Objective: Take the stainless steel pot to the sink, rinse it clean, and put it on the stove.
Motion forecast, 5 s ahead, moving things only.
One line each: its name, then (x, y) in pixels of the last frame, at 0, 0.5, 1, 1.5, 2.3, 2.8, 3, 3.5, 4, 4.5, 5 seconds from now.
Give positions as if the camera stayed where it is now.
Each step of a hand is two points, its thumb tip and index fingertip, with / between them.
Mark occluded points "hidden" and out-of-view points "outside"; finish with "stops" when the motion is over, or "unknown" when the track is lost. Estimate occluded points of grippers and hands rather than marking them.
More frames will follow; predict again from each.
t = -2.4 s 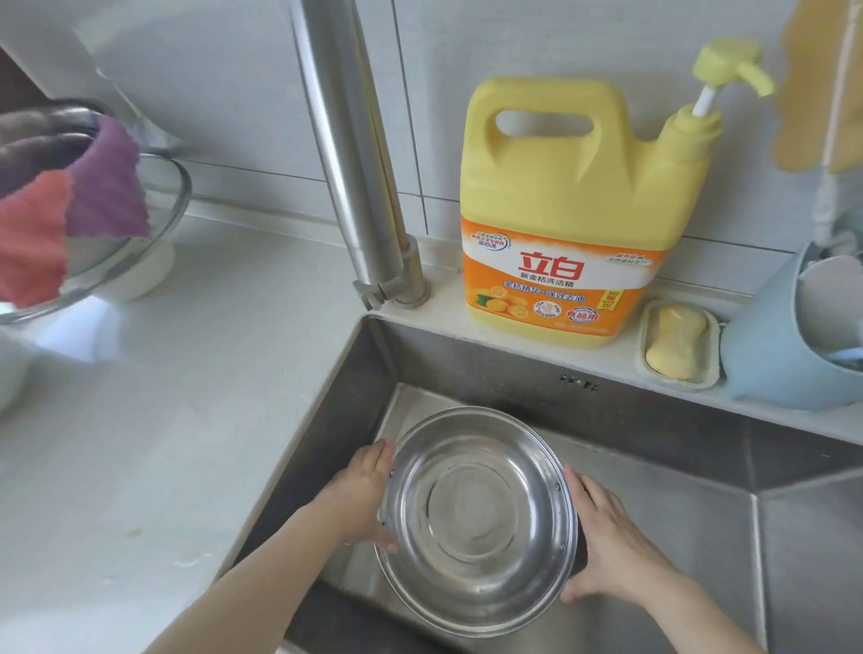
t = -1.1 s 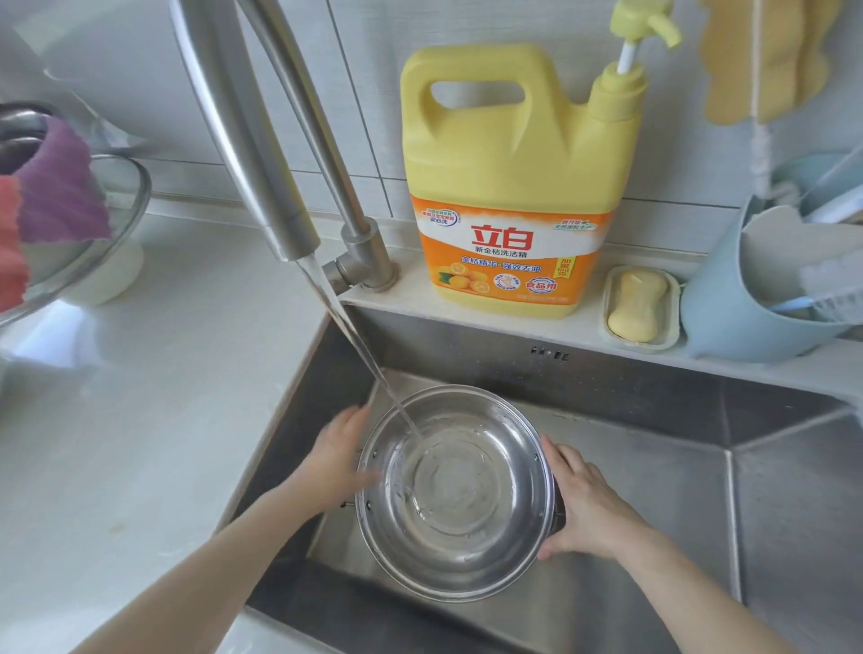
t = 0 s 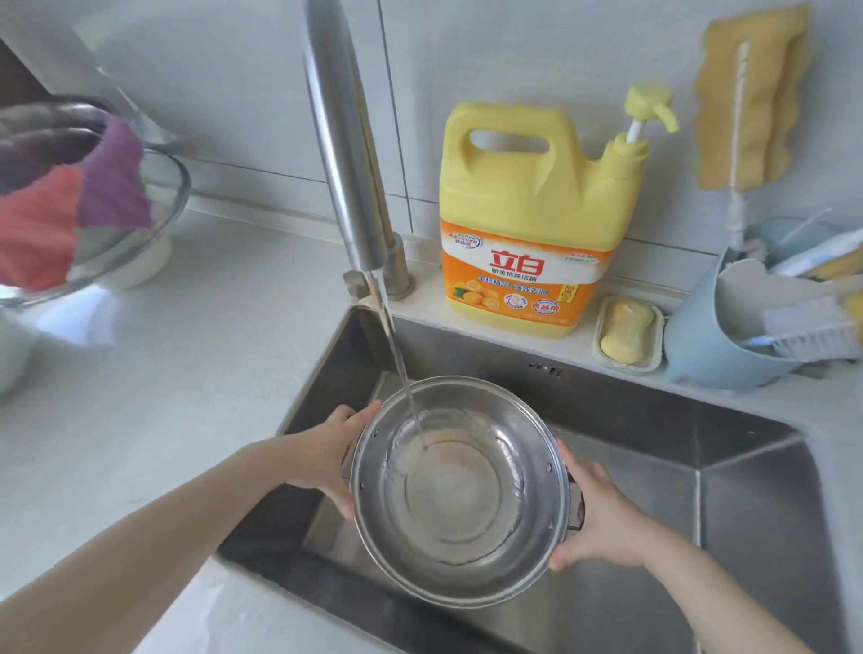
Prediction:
stainless steel pot with black handles: (458, 491) (420, 429) (462, 470) (454, 423) (654, 385) (503, 434) (466, 458) (407, 494) (453, 426) (420, 499) (477, 409)
left hand: (356, 518)/(383, 397) (276, 475)/(313, 304) (280, 516)/(333, 353) (339, 488)/(311, 326) (439, 422)/(371, 368) (385, 488)/(355, 344) (346, 510)/(349, 353) (256, 479)/(353, 354) (330, 503)/(327, 338) (263, 529)/(349, 377) (357, 470)/(321, 333)
right hand: (549, 573)/(553, 433) (528, 558)/(560, 371) (649, 574)/(571, 374) (573, 524)/(603, 340) (861, 463)/outside (637, 517)/(657, 366) (597, 528)/(586, 366) (538, 620)/(516, 456) (596, 499)/(566, 293) (557, 597)/(522, 426) (603, 495)/(641, 358)

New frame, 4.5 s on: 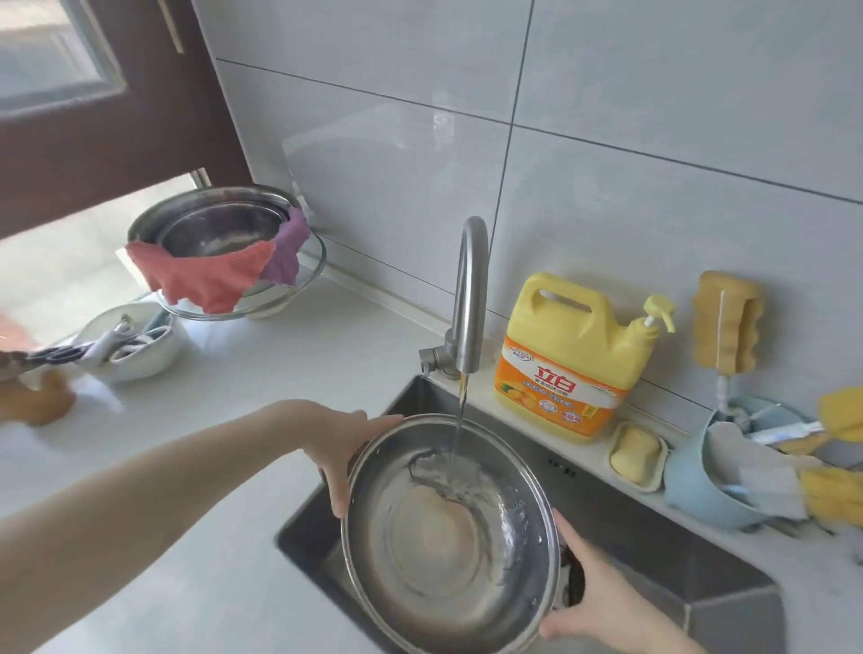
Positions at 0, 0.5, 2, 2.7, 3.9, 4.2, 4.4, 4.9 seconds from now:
stainless steel pot with black handles: (452, 537) (506, 480) (519, 540) (433, 485) (476, 494) (530, 499) (555, 490) (574, 463)
left hand: (344, 524)/(418, 432) (403, 504)/(411, 397) (415, 572)/(429, 439) (330, 461)/(419, 360) (380, 488)/(428, 375) (418, 522)/(441, 405) (438, 485)/(440, 409) (426, 463)/(414, 410)
right hand: (539, 644)/(536, 504) (589, 578)/(630, 473) (619, 619)/(643, 500) (508, 591)/(539, 478) (551, 579)/(600, 474) (615, 584)/(680, 495) (654, 600)/(727, 498) (694, 567)/(767, 512)

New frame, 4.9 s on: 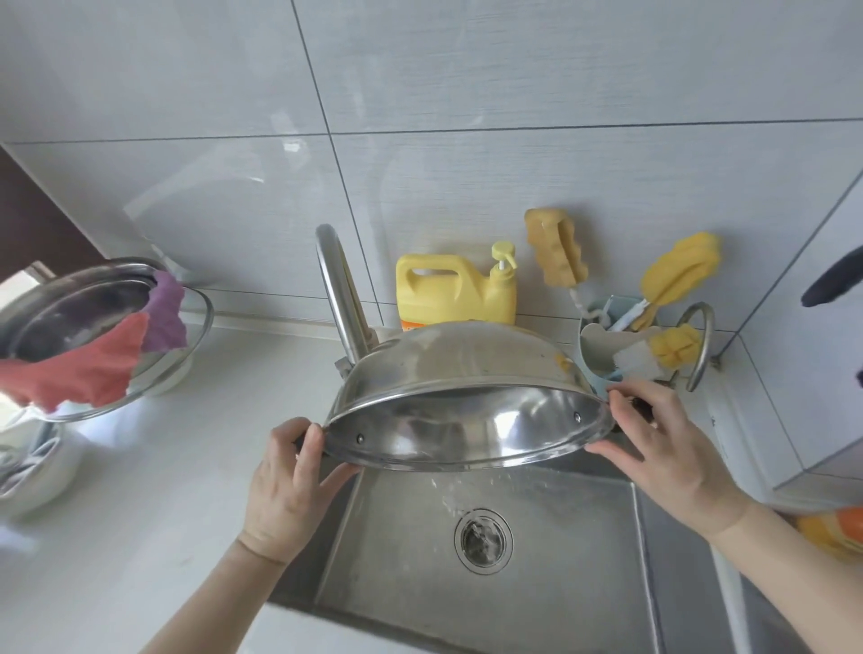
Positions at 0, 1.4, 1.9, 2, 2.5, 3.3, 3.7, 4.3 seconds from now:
stainless steel pot with black handles: (468, 401) (373, 435) (456, 422) (444, 424) (362, 448) (500, 418) (458, 425) (338, 455)
left hand: (354, 455)/(317, 410) (305, 501)/(268, 448) (371, 457)/(343, 410) (358, 464)/(330, 416) (289, 506)/(254, 454) (401, 453)/(372, 396) (369, 476)/(339, 410) (267, 516)/(227, 459)
right hand: (587, 443)/(601, 376) (479, 451)/(455, 376) (563, 477)/(547, 371) (550, 476)/(530, 375) (477, 472)/(449, 387) (601, 440)/(607, 390) (565, 472)/(554, 370) (456, 467)/(423, 386)

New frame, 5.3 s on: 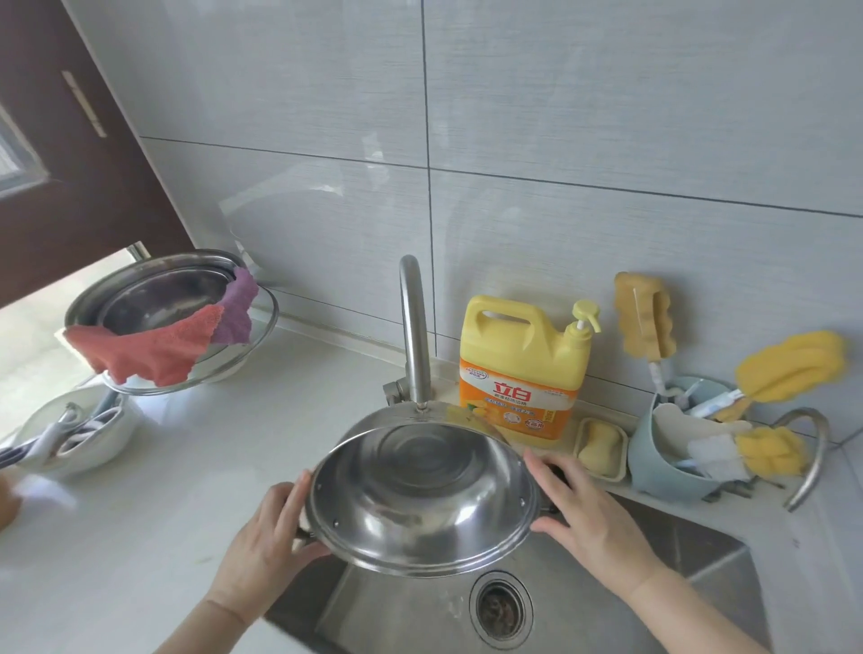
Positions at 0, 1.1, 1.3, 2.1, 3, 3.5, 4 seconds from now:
stainless steel pot with black handles: (422, 491) (560, 498) (514, 496) (414, 488) (405, 486) (454, 491) (503, 504)
left hand: (334, 539)/(309, 468) (443, 518)/(425, 448) (409, 523)/(394, 451) (327, 537)/(298, 466) (315, 537)/(287, 467) (362, 558)/(340, 446) (404, 558)/(395, 442)
right hand: (533, 543)/(523, 442) (679, 546)/(685, 483) (615, 551)/(632, 456) (524, 532)/(514, 435) (514, 537)/(503, 435) (559, 548)/(551, 437) (606, 550)/(604, 447)

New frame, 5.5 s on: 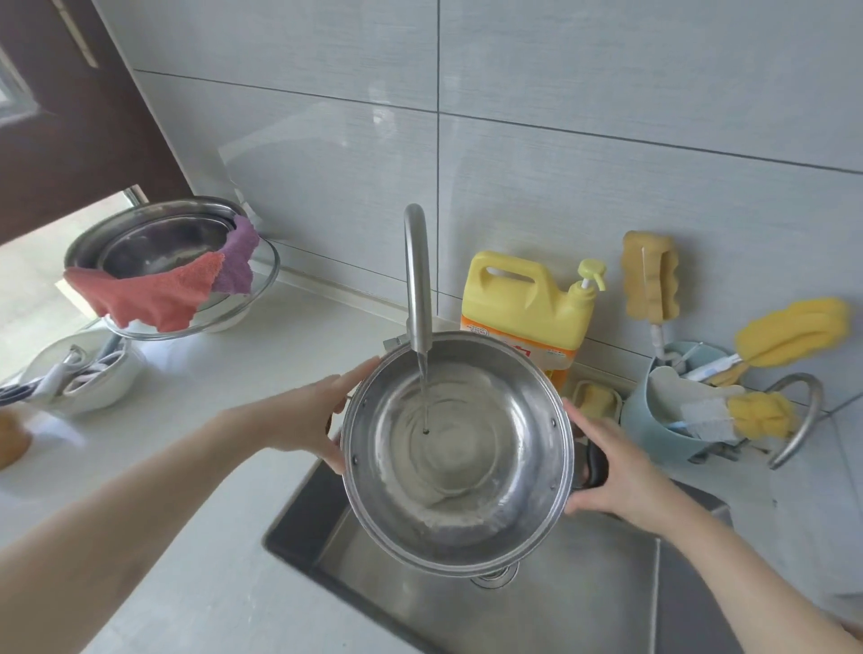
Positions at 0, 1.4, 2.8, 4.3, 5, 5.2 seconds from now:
stainless steel pot with black handles: (457, 453) (561, 479) (520, 577) (506, 573) (507, 559) (517, 524)
left hand: (357, 474)/(385, 358) (436, 481)/(411, 402) (434, 579)/(467, 486) (434, 495)/(422, 441) (423, 575)/(444, 476) (431, 545)/(442, 443)
right hand: (557, 514)/(557, 398) (686, 594)/(740, 478) (599, 639)/(600, 536) (575, 637)/(583, 540) (575, 627)/(591, 529) (591, 602)/(614, 505)

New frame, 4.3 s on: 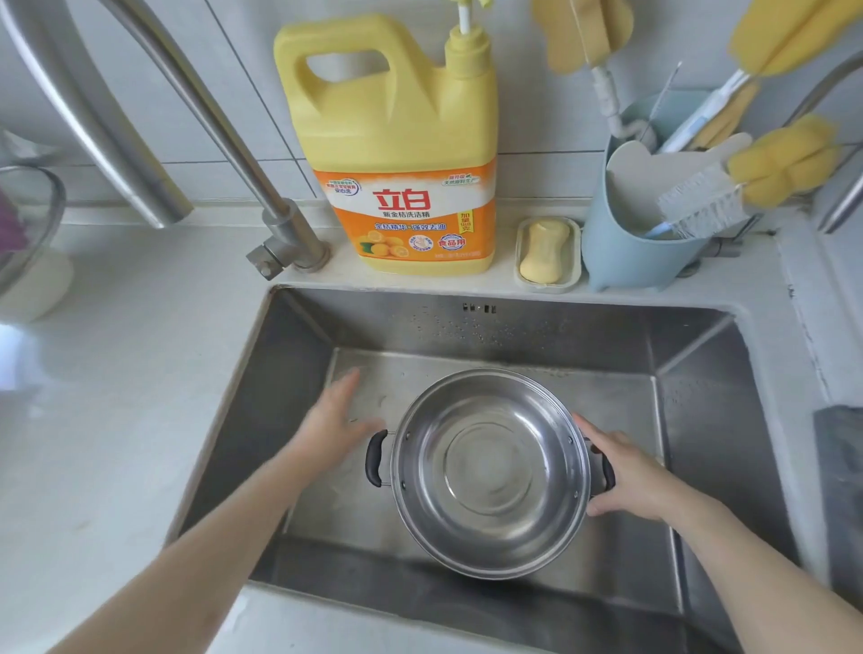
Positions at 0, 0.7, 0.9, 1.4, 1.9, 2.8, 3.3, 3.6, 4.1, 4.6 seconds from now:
stainless steel pot with black handles: (491, 473) (484, 462) (478, 427) (471, 314) hidden (530, 461) (541, 539) outside hidden hidden
left hand: (380, 422)/(351, 364) (396, 510)/(388, 395) (385, 483)/(357, 361) (269, 421)/(61, 328) unknown
right hand: (581, 514)/(569, 410) (578, 509)/(574, 397) (589, 485)/(593, 365) (737, 409)/outside unknown

